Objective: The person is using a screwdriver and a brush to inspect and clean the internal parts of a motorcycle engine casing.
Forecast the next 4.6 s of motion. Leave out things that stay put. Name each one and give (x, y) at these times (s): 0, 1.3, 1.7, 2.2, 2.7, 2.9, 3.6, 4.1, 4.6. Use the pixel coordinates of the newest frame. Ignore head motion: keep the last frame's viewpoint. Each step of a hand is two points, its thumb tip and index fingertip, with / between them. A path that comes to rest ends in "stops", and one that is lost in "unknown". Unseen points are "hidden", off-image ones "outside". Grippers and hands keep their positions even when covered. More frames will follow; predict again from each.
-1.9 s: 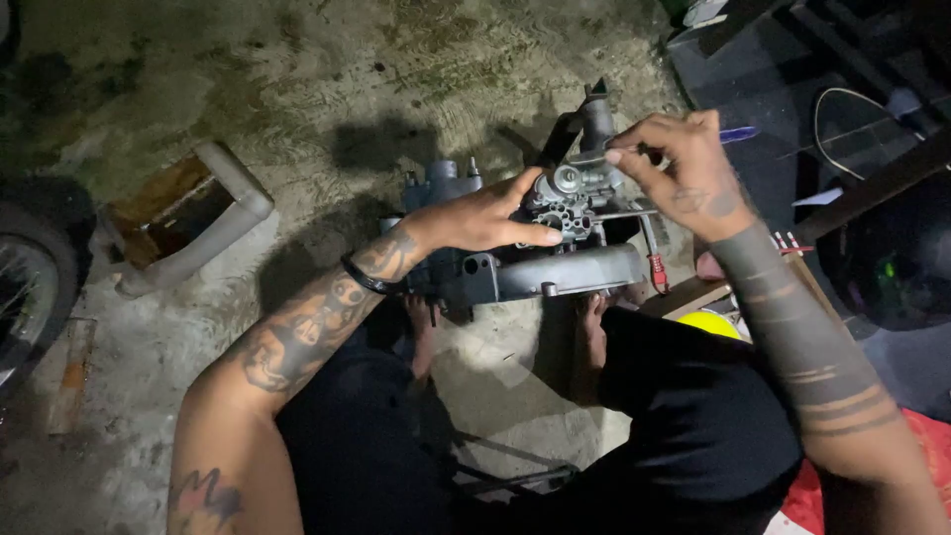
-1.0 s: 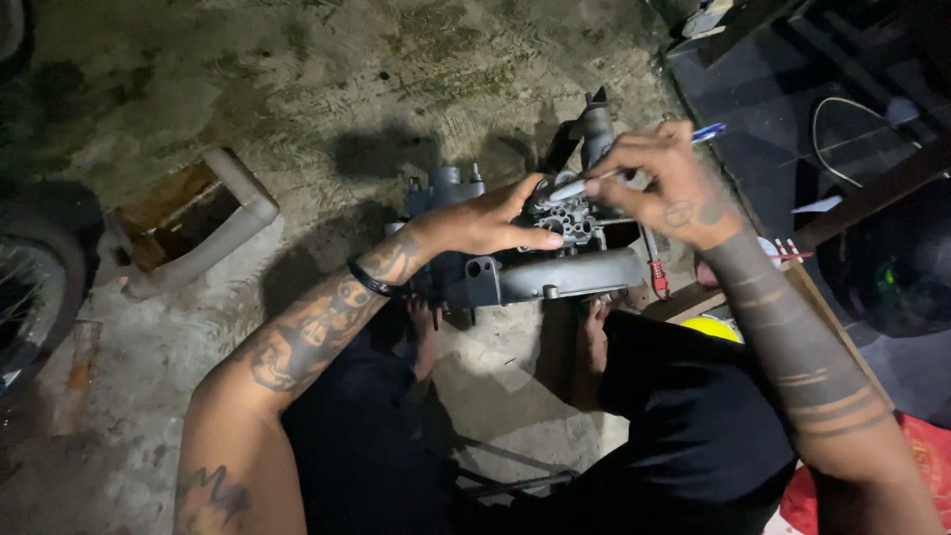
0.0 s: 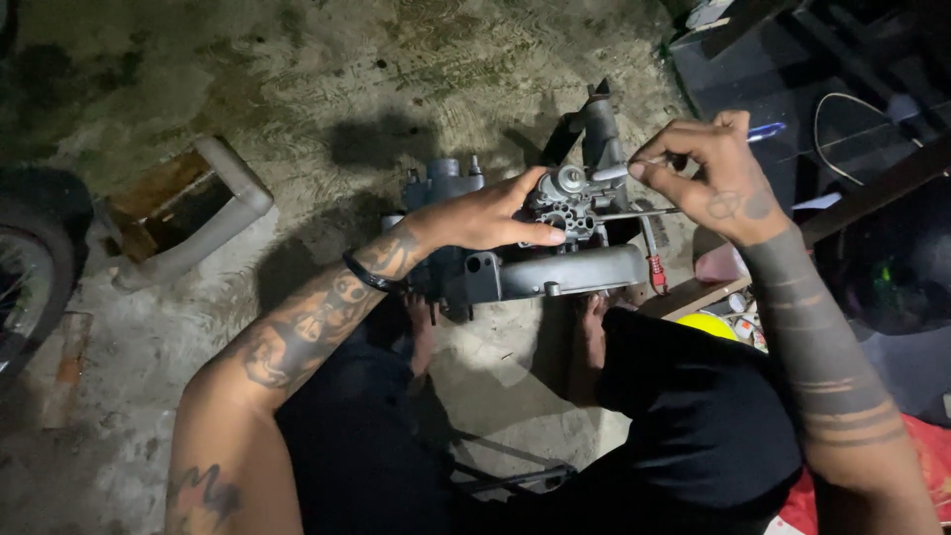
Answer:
blue-handled brush: (687, 153) (655, 148) (668, 151) (676, 148) (682, 136) (636, 159) (668, 147) (663, 148) (671, 144)
left hand: (553, 240)/(541, 172) (542, 245)/(534, 179) (558, 247)/(567, 183) (566, 237)/(570, 182) (558, 237)/(561, 184) (559, 238)/(563, 188) (554, 245)/(557, 186) (546, 240)/(539, 170) (548, 239)/(542, 179)
right hand: (634, 170)/(639, 168) (602, 160)/(607, 157) (616, 155)/(621, 160) (622, 170)/(626, 170) (632, 142)/(634, 137) (589, 176)/(588, 171) (608, 164)/(615, 163) (611, 162)/(614, 158) (611, 159)/(619, 154)

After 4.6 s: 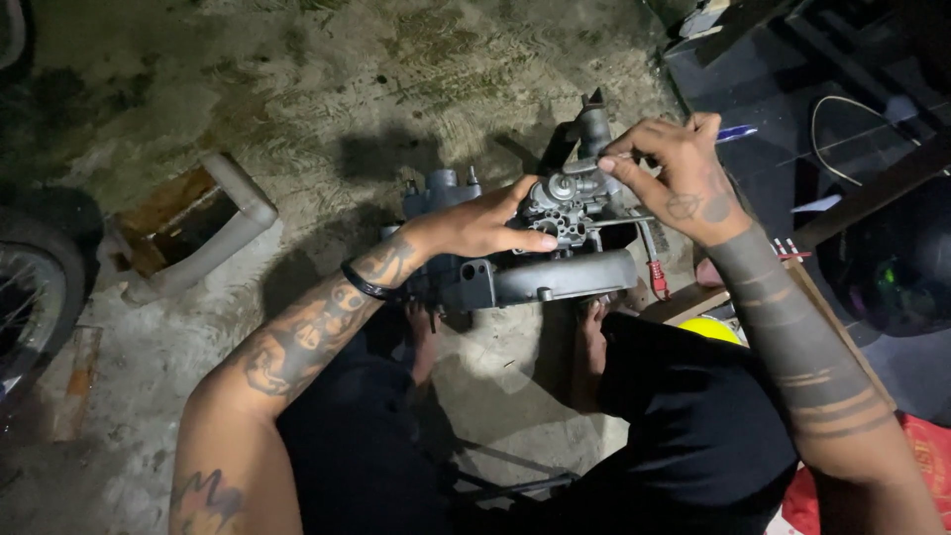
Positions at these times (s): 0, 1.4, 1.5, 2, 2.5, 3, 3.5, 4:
blue-handled brush: (660, 150) (658, 156) (653, 157) (646, 159) (650, 154) (640, 162) (644, 161) (655, 154)
left hand: (541, 245)/(536, 187) (540, 245)/(542, 190) (557, 255)/(558, 196) (545, 247)/(548, 191) (541, 246)/(538, 188) (553, 244)/(547, 179) (546, 248)/(535, 178) (547, 244)/(547, 191)
right hand: (602, 166)/(610, 161) (593, 172)/(619, 169) (586, 176)/(614, 172) (581, 183)/(609, 176) (590, 170)/(613, 167) (576, 180)/(601, 178) (582, 183)/(605, 177) (594, 170)/(616, 166)

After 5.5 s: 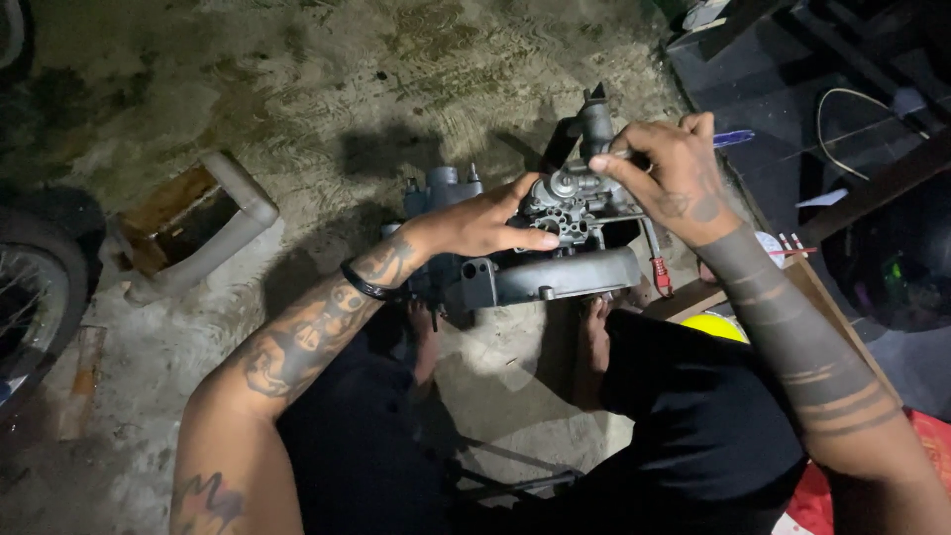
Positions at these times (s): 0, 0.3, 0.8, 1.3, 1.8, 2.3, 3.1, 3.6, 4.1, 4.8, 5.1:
blue-handled brush: (658, 152) (656, 154) (653, 152) (643, 162) (650, 159) (651, 158) (660, 156) (638, 164) (646, 160) (651, 158) (659, 155)
left hand: (544, 242)/(544, 181) (538, 243)/(537, 186) (555, 249)/(550, 189) (556, 250)/(556, 192) (547, 245)/(539, 180) (545, 245)/(534, 176) (547, 248)/(537, 181) (556, 247)/(556, 188) (563, 252)/(559, 187) (555, 252)/(558, 200) (542, 247)/(533, 180)
right hand: (594, 167)/(621, 164) (594, 171)/(615, 165) (589, 171)/(612, 166) (580, 186)/(602, 183) (589, 181)/(613, 179) (589, 179)/(611, 175) (597, 167)/(618, 170) (576, 183)/(597, 184) (586, 177)/(609, 176) (589, 173)/(611, 172) (596, 170)/(620, 167)

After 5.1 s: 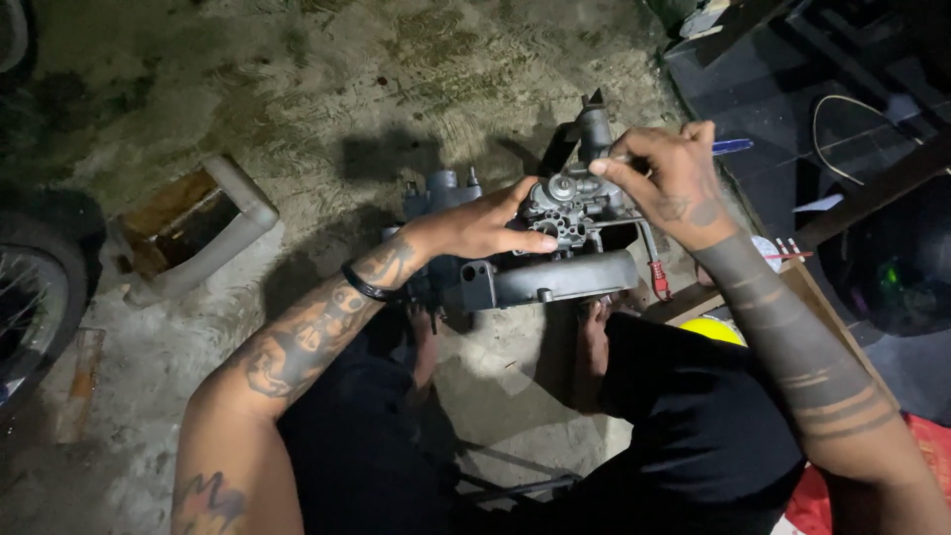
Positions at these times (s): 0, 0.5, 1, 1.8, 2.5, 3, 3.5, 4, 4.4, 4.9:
blue-handled brush: (657, 158) (673, 169) (677, 173) (696, 184) (676, 181) (690, 177) (703, 166) (702, 162) (668, 181) (684, 174)
left hand: (542, 249)/(533, 182) (540, 246)/(542, 192) (557, 246)/(563, 193) (560, 245)/(563, 192) (560, 243)/(563, 190) (561, 244)/(564, 187) (562, 243)/(566, 188) (560, 244)/(565, 188) (558, 248)/(562, 195) (558, 249)/(562, 197)
right hand: (595, 172)/(618, 170) (612, 190)/(633, 189) (614, 183)/(634, 188) (638, 181)/(650, 190) (626, 205)/(640, 204) (629, 217)/(648, 211) (635, 207)/(653, 201) (630, 195)/(654, 188) (601, 207)/(621, 203) (607, 194)/(635, 192)

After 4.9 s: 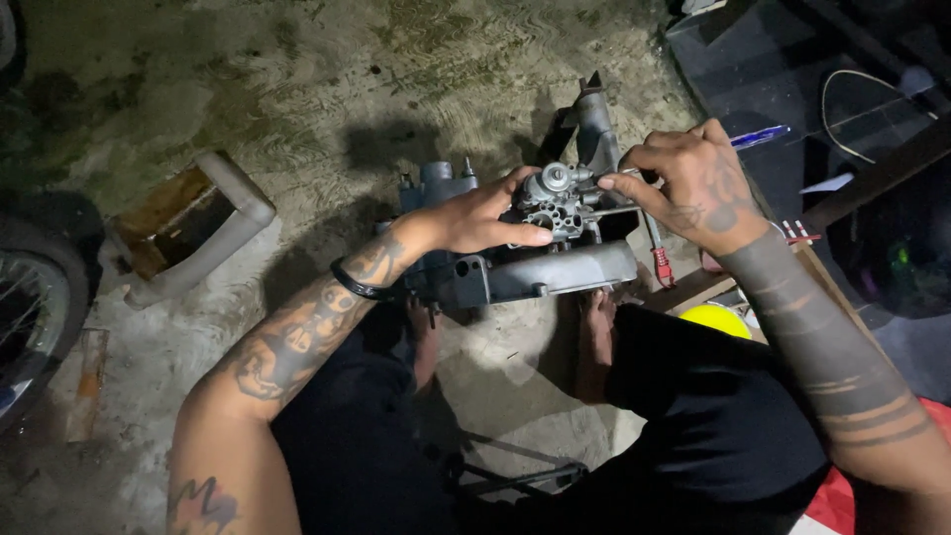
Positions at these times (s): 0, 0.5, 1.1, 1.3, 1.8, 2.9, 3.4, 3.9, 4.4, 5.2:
blue-handled brush: (682, 160) (678, 159) (676, 159) (673, 161) (663, 166) (729, 173) (718, 226) (693, 258) (636, 243) (605, 188)
grey engine casing with carburetor: (519, 236) (519, 235) (518, 236) (518, 235) (519, 235) (517, 230) (503, 240) (508, 248) (513, 244) (496, 243)
left hand: (552, 242)/(557, 187) (551, 238)/(559, 185) (553, 239)/(558, 183) (554, 238)/(560, 181) (550, 241)/(557, 187) (529, 240)/(530, 186) (533, 241)/(502, 168) (518, 239)/(499, 192) (495, 270)/(501, 218) (468, 254)/(465, 234)
right hand: (602, 184)/(632, 181) (598, 185)/(624, 179) (595, 188)/(624, 179) (593, 190)/(619, 183) (586, 202)/(609, 193) (668, 186)/(675, 177) (668, 216)/(661, 206) (624, 252)/(619, 247) (583, 250)/(578, 248) (560, 234)/(576, 227)

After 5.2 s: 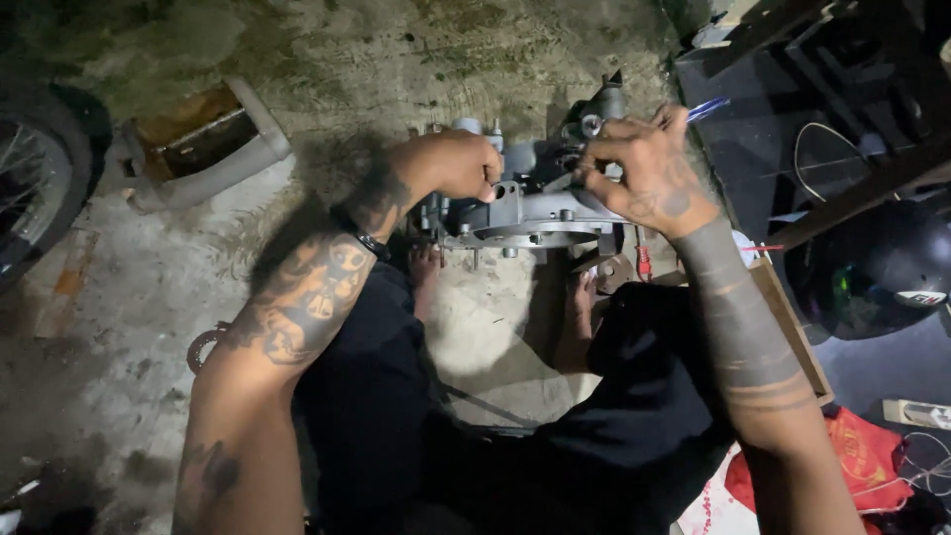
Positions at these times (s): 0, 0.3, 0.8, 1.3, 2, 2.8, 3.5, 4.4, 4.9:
blue-handled brush: (635, 146) (616, 147) (590, 153) (596, 138) (594, 145) (612, 153) (610, 183) stops
left hand: (497, 194)/(495, 179) (494, 203)/(494, 190) (493, 202)/(497, 185) (492, 205)/(497, 186) (491, 203)/(473, 188) (498, 197)/(487, 196) (485, 193)/(469, 188) (486, 190)/(467, 188) (485, 187)/(478, 193)
right hand: (587, 182)/(602, 179) (572, 180)/(578, 188) (556, 199)/(558, 201) (555, 197)/(567, 199) (540, 199)/(552, 204) (558, 160)/(572, 165) (562, 182)/(560, 174) (552, 179)/(553, 181) (550, 187)/(554, 185)

